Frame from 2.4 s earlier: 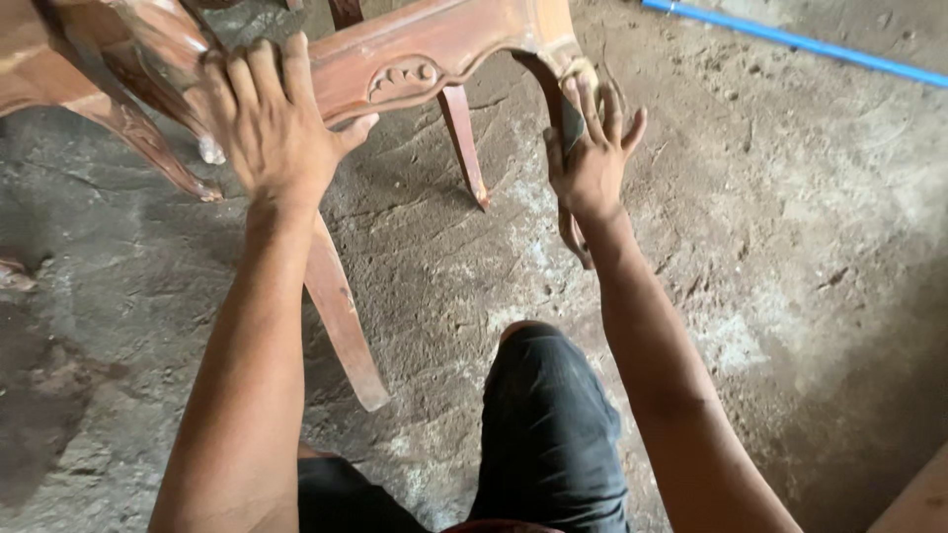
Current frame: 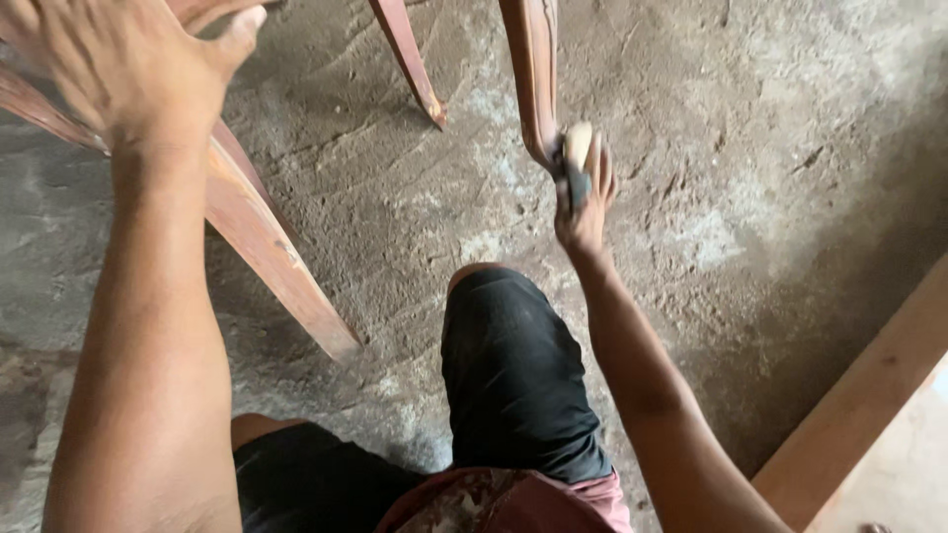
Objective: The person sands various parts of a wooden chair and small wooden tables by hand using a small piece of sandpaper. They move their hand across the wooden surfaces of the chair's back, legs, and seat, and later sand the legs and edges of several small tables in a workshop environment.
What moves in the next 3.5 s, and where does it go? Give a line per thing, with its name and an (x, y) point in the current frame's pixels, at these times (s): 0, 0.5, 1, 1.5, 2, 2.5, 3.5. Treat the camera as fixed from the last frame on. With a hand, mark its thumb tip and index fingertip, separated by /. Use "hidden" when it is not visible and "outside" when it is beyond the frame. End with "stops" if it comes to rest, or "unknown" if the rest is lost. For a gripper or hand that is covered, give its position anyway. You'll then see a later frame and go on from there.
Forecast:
small folded piece of sandpaper: (576, 163) (550, 137) (594, 229) (637, 205) (527, 255) (539, 230) (482, 143)
right hand: (563, 186)/(569, 157) (549, 157)/(553, 128) (606, 232)/(610, 238) (665, 197)/(663, 204) (534, 240)/(550, 216) (535, 180)/(545, 182) (532, 145)/(492, 159)

